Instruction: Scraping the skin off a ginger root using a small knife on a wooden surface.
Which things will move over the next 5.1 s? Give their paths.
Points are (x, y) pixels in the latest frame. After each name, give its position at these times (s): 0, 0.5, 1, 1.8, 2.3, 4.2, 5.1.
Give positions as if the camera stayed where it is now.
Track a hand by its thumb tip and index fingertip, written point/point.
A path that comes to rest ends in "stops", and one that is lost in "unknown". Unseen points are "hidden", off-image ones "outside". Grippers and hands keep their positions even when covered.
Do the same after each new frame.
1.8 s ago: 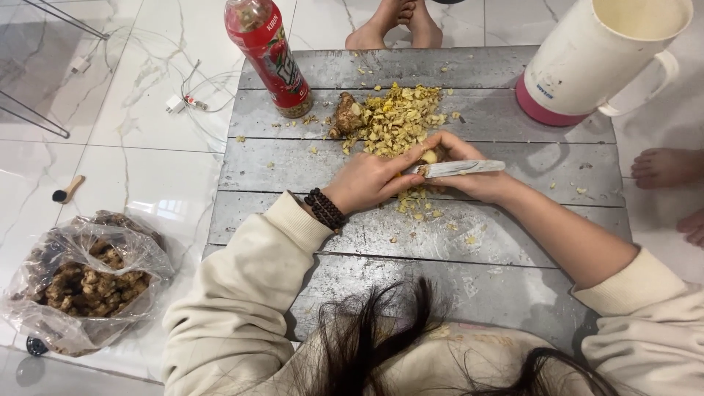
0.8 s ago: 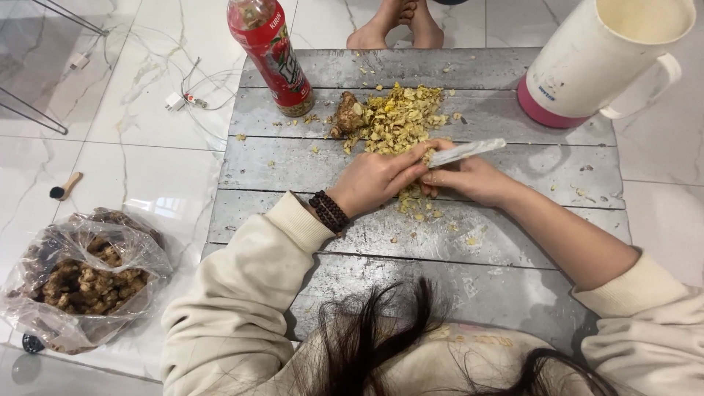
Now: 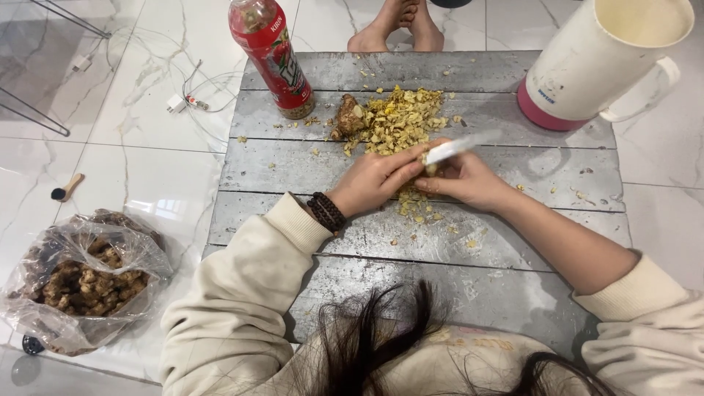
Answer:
small knife with yellow handle: (438, 154) (445, 173) (444, 177) (440, 183) (442, 161) (435, 4) (452, 62)
partly peeled ginger root: (436, 167) (435, 166) (434, 167) (433, 169) (437, 172) (421, 172) (344, 368)
left hand: (416, 165)/(428, 142) (420, 179)/(433, 145) (420, 182)/(432, 145) (417, 184)/(431, 148) (412, 170)/(425, 143) (411, 39)/(418, 8) unknown
right hand: (419, 188)/(418, 160) (421, 185)/(418, 160) (420, 187)/(419, 164) (419, 193)/(416, 164) (420, 190)/(415, 165) (406, 195)/(401, 165) outside/(310, 364)

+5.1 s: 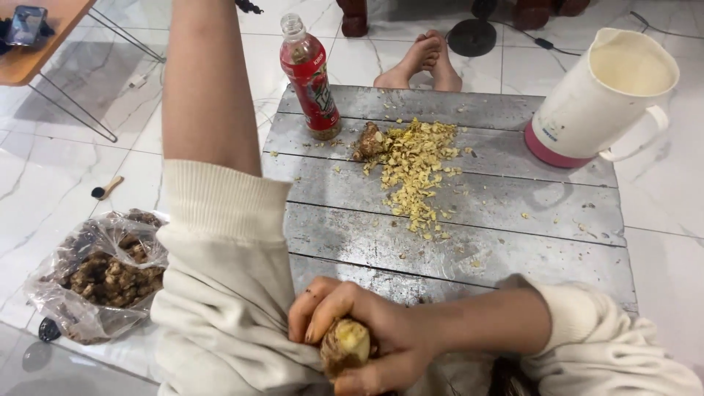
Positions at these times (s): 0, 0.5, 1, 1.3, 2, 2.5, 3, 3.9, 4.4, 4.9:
small knife with yellow handle: (458, 96) (466, 134) (441, 160) (439, 176) (439, 199) (442, 188) (432, 202) (436, 189) (435, 199) (436, 193)
partly peeled ginger root: (347, 346) (449, 151) (437, 171) (440, 167) (439, 187) (439, 182) (436, 187) (438, 201) (439, 189) (438, 200)
right hand: (340, 380)/(317, 338) (415, 166)/(432, 134) (413, 182)/(428, 155) (413, 189)/(432, 152) (412, 205)/(427, 171) (419, 203)/(429, 175) (417, 208)/(430, 175) (413, 210)/(420, 186) (419, 206)/(426, 178) (419, 210)/(422, 183)

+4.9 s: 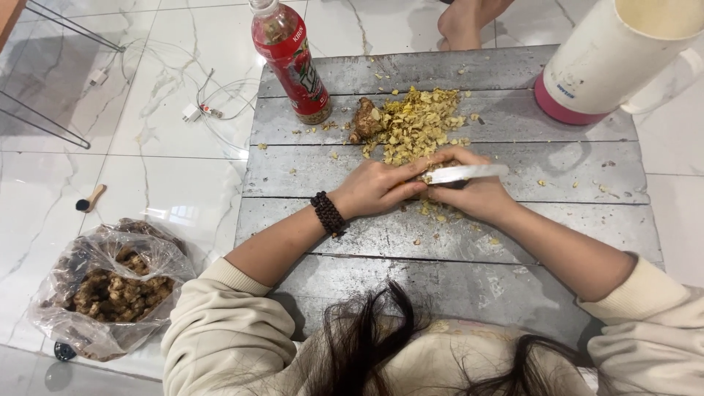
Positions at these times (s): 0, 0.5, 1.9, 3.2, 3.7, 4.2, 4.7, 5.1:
small knife with yellow handle: (444, 175) (444, 169) (443, 188) stops
left hand: (418, 184)/(433, 155) (418, 179)/(434, 153) (419, 192)/(436, 161) (419, 191)/(436, 159) (419, 192)/(436, 159) (419, 193)/(438, 163) (419, 192)/(437, 168) (416, 190)/(436, 163)

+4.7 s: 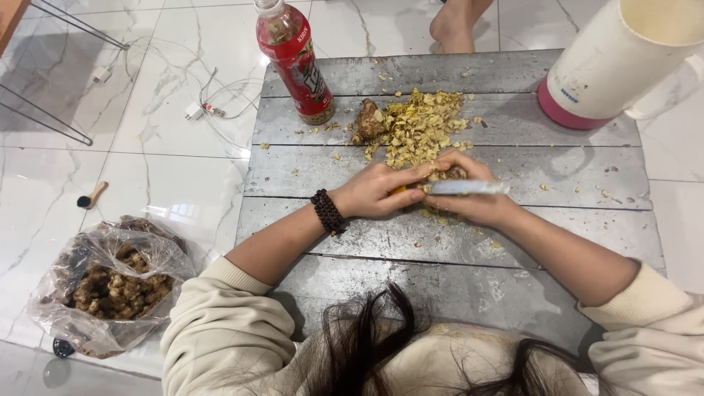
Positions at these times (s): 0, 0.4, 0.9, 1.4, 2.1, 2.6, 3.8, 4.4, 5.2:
small knife with yellow handle: (444, 187) (445, 185) (444, 171) (445, 166) (439, 161) (443, 179) stops
left hand: (422, 191)/(440, 168) (419, 190)/(440, 162) (414, 179)/(435, 158) (416, 180)/(438, 155) (420, 174)/(438, 155) (418, 185)/(438, 157) stops
right hand: (426, 198)/(431, 174) (425, 198)/(434, 169) (423, 204)/(429, 173) (420, 200)/(428, 169) (424, 196)/(430, 166) (422, 195)/(432, 160) (421, 200)/(430, 170) stops

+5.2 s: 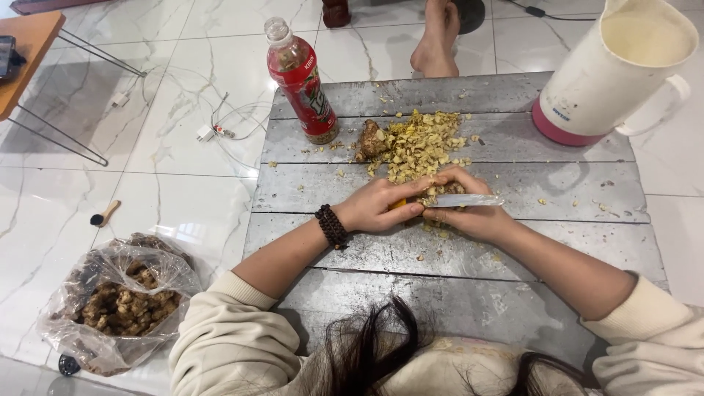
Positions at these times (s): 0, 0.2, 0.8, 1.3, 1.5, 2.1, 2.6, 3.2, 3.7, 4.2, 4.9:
small knife with yellow handle: (443, 200) (443, 186) (443, 205) (441, 207) (442, 196) (440, 190) (439, 187) (440, 206) (444, 197) (442, 207) (439, 205)
right hand: (421, 216)/(432, 189) (422, 217)/(432, 189) (425, 216)/(434, 185) (425, 219)/(432, 191) (422, 217)/(434, 193) (418, 213)/(426, 180) (423, 211)/(427, 184) (429, 213)/(431, 181) (432, 207)/(430, 180) (426, 214)/(439, 157) (428, 212)/(440, 153)

